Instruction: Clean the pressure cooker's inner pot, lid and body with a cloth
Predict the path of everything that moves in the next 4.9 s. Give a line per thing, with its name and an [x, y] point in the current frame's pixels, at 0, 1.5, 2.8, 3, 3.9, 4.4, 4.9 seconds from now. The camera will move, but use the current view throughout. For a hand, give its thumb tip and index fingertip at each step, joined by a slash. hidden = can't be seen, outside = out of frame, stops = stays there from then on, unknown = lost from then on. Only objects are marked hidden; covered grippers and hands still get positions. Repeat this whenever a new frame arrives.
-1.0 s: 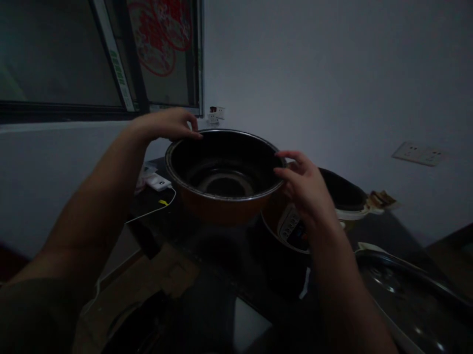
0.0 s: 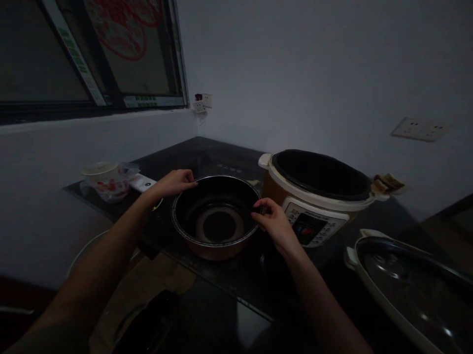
black cloth with white edge: [273, 267] [273, 267] [301, 284] [281, 281] [170, 201] [160, 219] [185, 227]
left hand: [199, 185]/[192, 185] [266, 258]/[270, 257] [314, 283]/[313, 272] [268, 252]/[269, 248] [183, 201]/[181, 193] [178, 216]/[165, 201] unknown
right hand: [250, 213]/[255, 207] [326, 291]/[316, 284] [315, 296]/[311, 284] [325, 284]/[315, 277] [249, 209]/[250, 204] [257, 208]/[257, 193] [252, 197]/[244, 178]

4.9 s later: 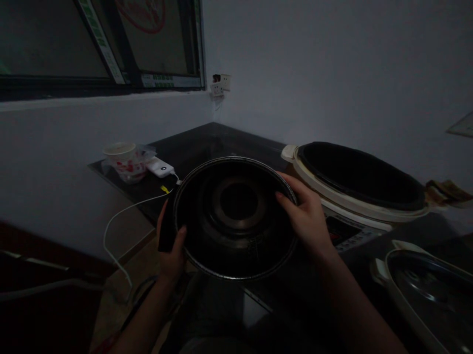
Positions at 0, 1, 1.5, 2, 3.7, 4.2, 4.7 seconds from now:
black cloth with white edge: [199, 216] [250, 239] [230, 230] [225, 225] hidden [257, 233] [204, 214]
right hand: [276, 193]/[269, 172] [273, 201]/[255, 170] [279, 203]/[257, 172] [275, 206]/[253, 175] [278, 202]/[257, 172] [281, 199]/[264, 169] [280, 200]/[263, 170]

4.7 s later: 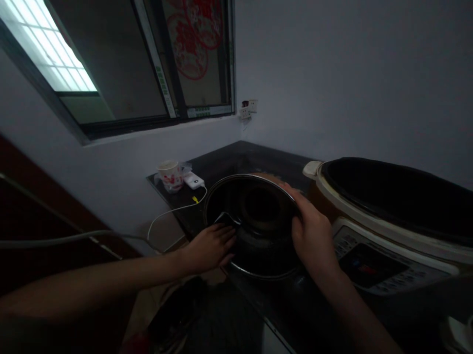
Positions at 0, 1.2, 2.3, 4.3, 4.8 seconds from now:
black cloth with white edge: [225, 225] [280, 250] [237, 193] hidden [251, 243]
left hand: [231, 255]/[237, 240] [286, 265]/[299, 237] [236, 200]/[249, 192] unknown

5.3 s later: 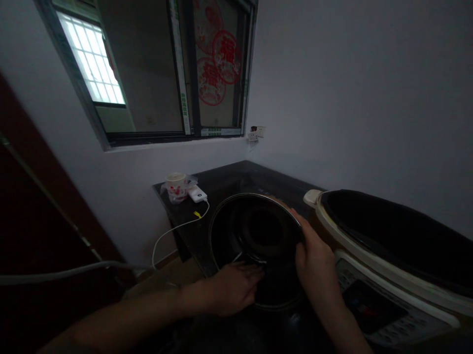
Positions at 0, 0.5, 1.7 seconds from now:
black cloth with white edge: [250, 265] hidden [276, 273]

